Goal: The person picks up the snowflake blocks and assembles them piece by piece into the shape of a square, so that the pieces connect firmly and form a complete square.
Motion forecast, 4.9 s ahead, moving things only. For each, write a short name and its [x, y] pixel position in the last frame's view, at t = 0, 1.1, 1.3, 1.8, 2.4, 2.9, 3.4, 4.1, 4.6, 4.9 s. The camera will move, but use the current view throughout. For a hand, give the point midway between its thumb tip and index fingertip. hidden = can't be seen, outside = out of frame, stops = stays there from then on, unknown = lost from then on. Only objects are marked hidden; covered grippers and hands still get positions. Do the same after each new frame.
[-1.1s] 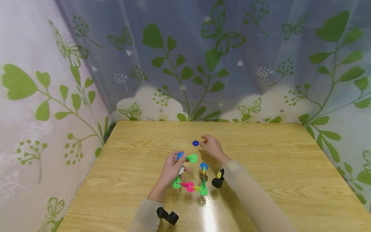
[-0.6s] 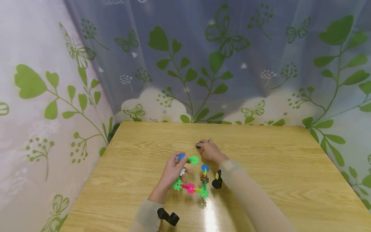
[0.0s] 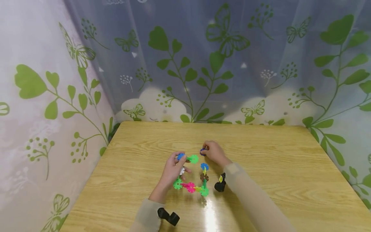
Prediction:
right hand: [201, 149] [205, 154] [204, 156] [202, 157] [205, 154] [208, 153] [201, 156] [207, 151] stops

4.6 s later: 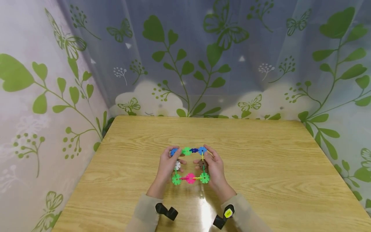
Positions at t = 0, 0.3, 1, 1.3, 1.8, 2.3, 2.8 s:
dark blue snowflake block: [194, 150] [195, 151] [195, 153] [196, 153] [201, 151] stops
multicolored snowflake block square frame: [190, 165] [190, 166] [190, 167] [191, 167] [195, 164] stops
left hand: [181, 146] [182, 148] [183, 148] [184, 148] [189, 145] [190, 143] [184, 139]
right hand: [203, 147] [203, 147] [202, 149] [203, 148] [208, 147] [211, 146] [214, 146]

